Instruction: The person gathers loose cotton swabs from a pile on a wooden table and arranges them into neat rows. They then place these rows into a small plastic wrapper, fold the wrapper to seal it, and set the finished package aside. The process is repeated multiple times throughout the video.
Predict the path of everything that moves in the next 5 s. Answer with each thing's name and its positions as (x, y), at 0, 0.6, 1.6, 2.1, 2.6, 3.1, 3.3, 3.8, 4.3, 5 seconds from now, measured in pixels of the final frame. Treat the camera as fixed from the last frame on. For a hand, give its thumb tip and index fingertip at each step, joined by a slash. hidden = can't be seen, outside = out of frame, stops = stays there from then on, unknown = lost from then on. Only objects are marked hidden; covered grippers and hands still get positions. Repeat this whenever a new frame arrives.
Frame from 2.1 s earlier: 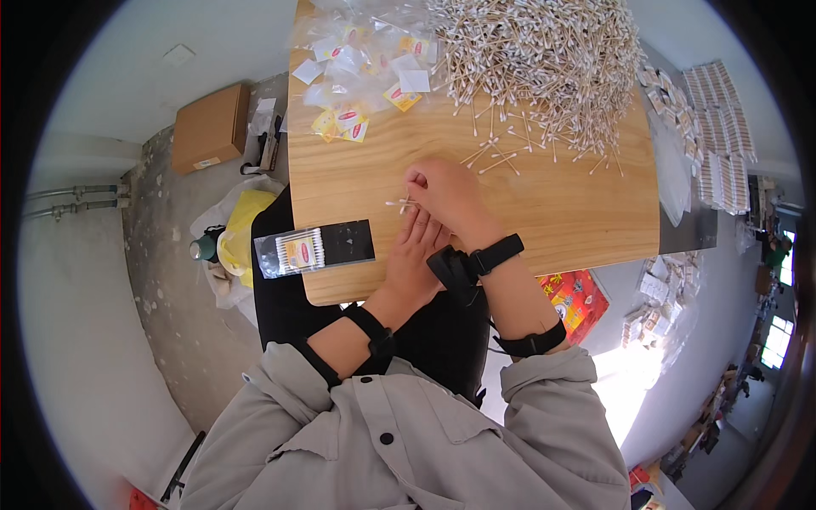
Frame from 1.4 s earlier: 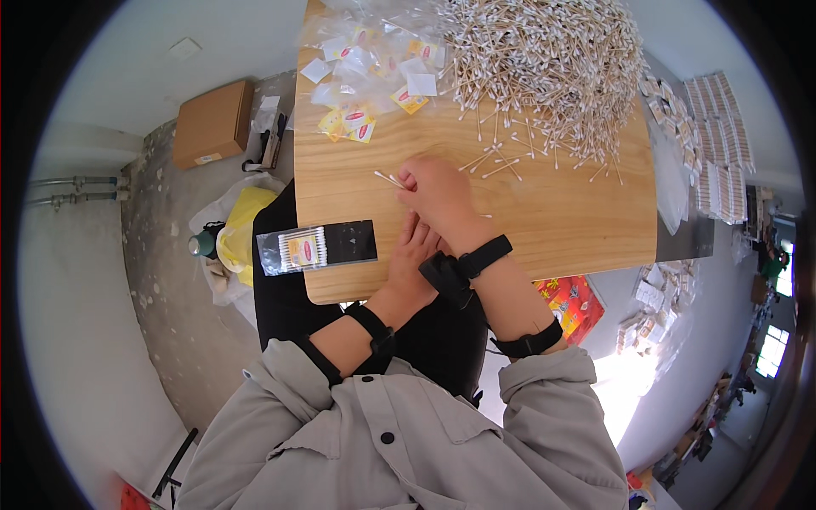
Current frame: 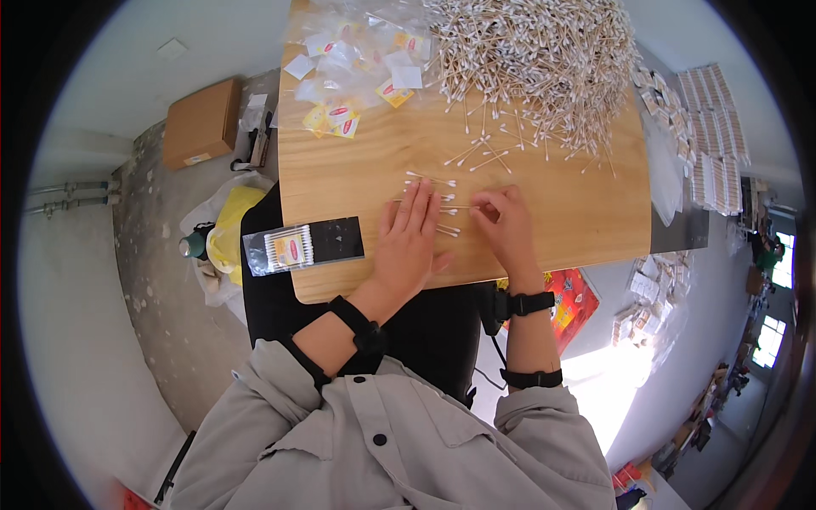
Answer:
left hand: (449, 253)/(435, 194) (448, 259)/(431, 192) (435, 236)/(421, 163) (434, 254)/(415, 176) (416, 271)/(387, 194) (426, 247)/(407, 173) (439, 229)/(421, 166) (421, 245)/(402, 181) (430, 256)/(395, 182) (422, 245)/(389, 183)
right hand: (475, 209)/(477, 200) (455, 205)/(457, 192) (446, 177)/(448, 172) (448, 200)/(451, 192) (446, 205)/(447, 200) (467, 192)/(466, 186) (502, 198)/(493, 181) (471, 199)/(486, 178) (478, 199)/(485, 179) (486, 187)/(467, 165)

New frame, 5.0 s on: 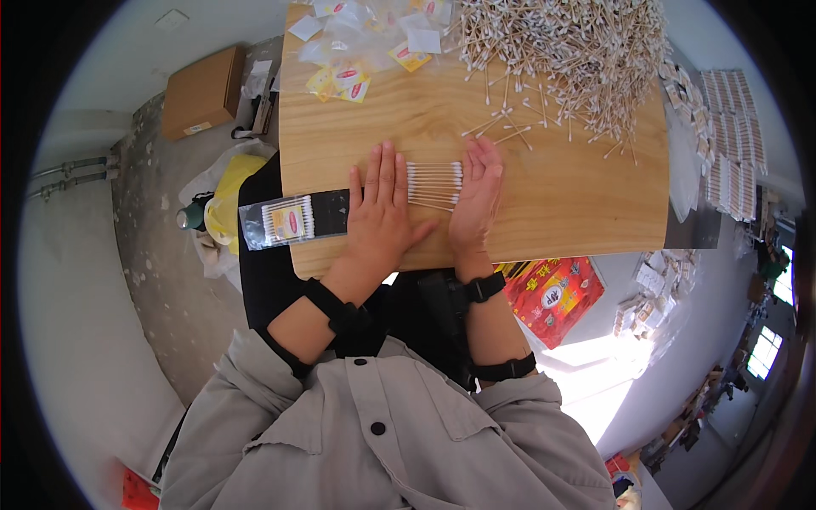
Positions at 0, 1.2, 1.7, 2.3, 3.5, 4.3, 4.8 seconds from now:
bunch of cotton swabs: (432, 184) (424, 197) (425, 194) (419, 193) (366, 206) (365, 206) (346, 206)
left hand: (431, 220)/(397, 153) (430, 239)/(407, 168) (433, 238)/(408, 169) (428, 237)/(401, 169) (381, 243)/(344, 186) unknown
right hand: (503, 163)/(484, 138) (474, 133)/(503, 116) (451, 154)/(446, 144) (460, 161)/(443, 141) (390, 175)/(376, 158) (381, 173)/(373, 139) (370, 166)/(367, 142)

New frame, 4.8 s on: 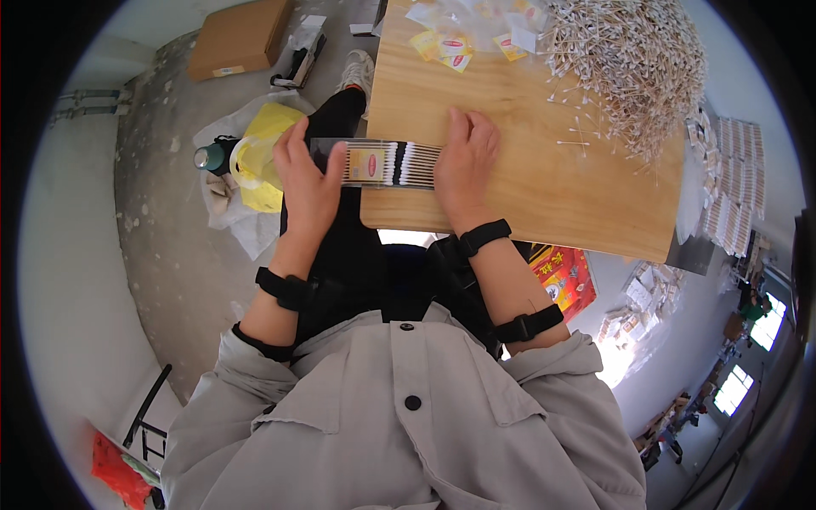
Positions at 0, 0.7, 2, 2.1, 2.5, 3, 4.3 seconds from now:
flat black plate: (400, 163) (400, 163) (405, 166) (403, 166) (406, 165) (403, 164) (423, 165)
bunch of cotton swabs: (420, 164) (424, 168) (406, 166) (403, 166) (408, 166) (404, 164) hidden
left hand: (340, 147)/(306, 118) (426, 218)/(413, 150) (335, 137)/(344, 147) (335, 137)/(344, 147) (334, 134)/(345, 148) (334, 137)/(351, 146) (267, 154)/(273, 143)
right hand: (452, 132)/(455, 110) (447, 133)/(449, 109) (434, 132)/(433, 106) (429, 131)/(428, 105) (434, 133)/(439, 107) (427, 142)/(435, 123) (561, 142)/(594, 152)

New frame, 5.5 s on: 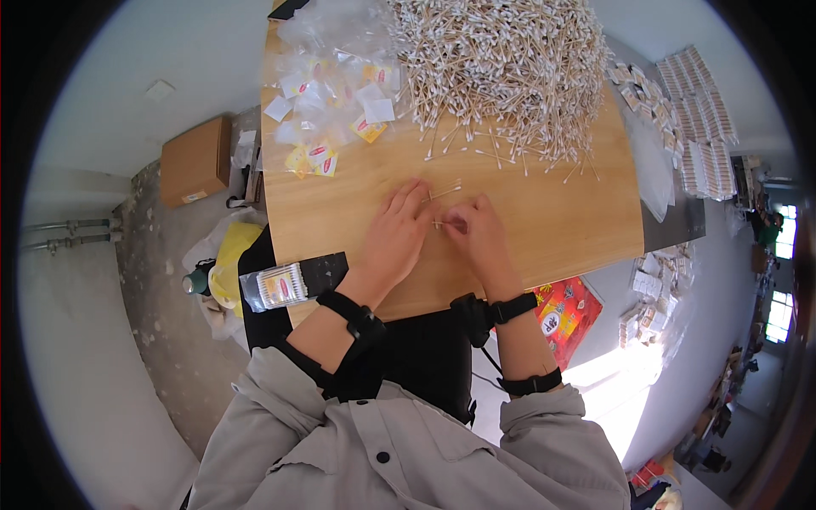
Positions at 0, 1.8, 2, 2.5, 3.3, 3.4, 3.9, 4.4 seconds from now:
bunch of cotton swabs: (440, 210) (426, 220) (430, 220) (401, 212) (415, 195) (419, 194) (423, 193) (407, 193)
left hand: (418, 226)/(432, 201) (427, 288)/(420, 240) (426, 287)/(417, 239) (420, 277)/(416, 241) (399, 274)/(402, 247) stops
right hand: (447, 227)/(450, 218) (461, 211)/(461, 205) (460, 185)/(461, 180) (415, 212)/(413, 200) (435, 171)/(437, 152) (438, 168)/(437, 150) (445, 197)/(448, 189) (422, 197)/(423, 190)

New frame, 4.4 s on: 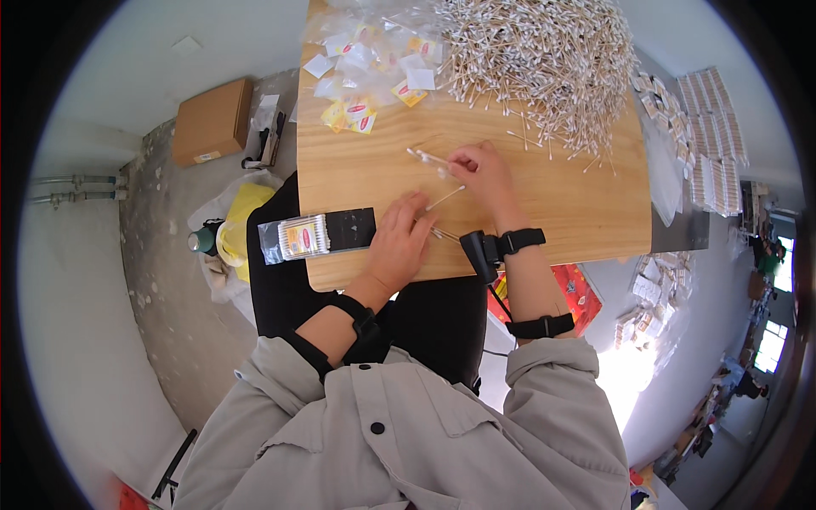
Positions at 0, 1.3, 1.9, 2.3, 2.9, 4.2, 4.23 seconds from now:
bunch of cotton swabs: (436, 162) (439, 193) stops
left hand: (423, 233)/(434, 213) (426, 216)/(427, 208) (444, 279)/(450, 223) (414, 318)/(424, 286) (417, 316)/(429, 281) (444, 262)/(429, 196) (444, 261)/(430, 198)
right hand: (451, 167)/(452, 161) (473, 193)/(470, 185) (498, 206)/(494, 199) (483, 287)/(477, 275) (472, 294)/(469, 272) (488, 213)/(490, 204) (496, 203)/(500, 193)

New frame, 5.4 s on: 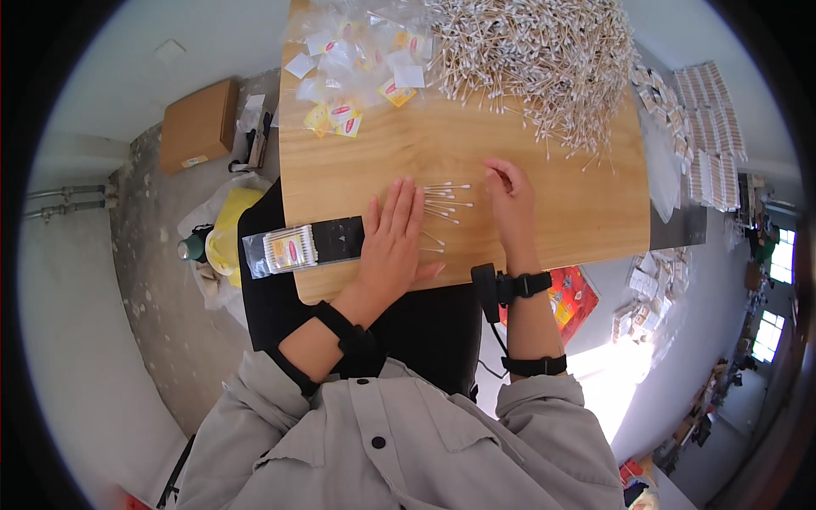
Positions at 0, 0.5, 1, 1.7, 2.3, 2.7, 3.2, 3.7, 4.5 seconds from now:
bunch of cotton swabs: (439, 204) (438, 198) (433, 198) (426, 199) (425, 198) (405, 221) stops
left hand: (437, 264)/(418, 188) (446, 252)/(421, 176) (445, 254)/(406, 169) (422, 225)/(407, 154) (429, 246)/(408, 179) (420, 269)/(390, 202) unknown
right hand: (486, 172)/(486, 162) (480, 175)/(479, 156) (481, 172)/(477, 152) (494, 171)/(473, 150) (456, 175)/(442, 151) (445, 183)/(450, 161) (514, 127)/(519, 122) (445, 176)/(444, 165) (482, 153)/(484, 141)

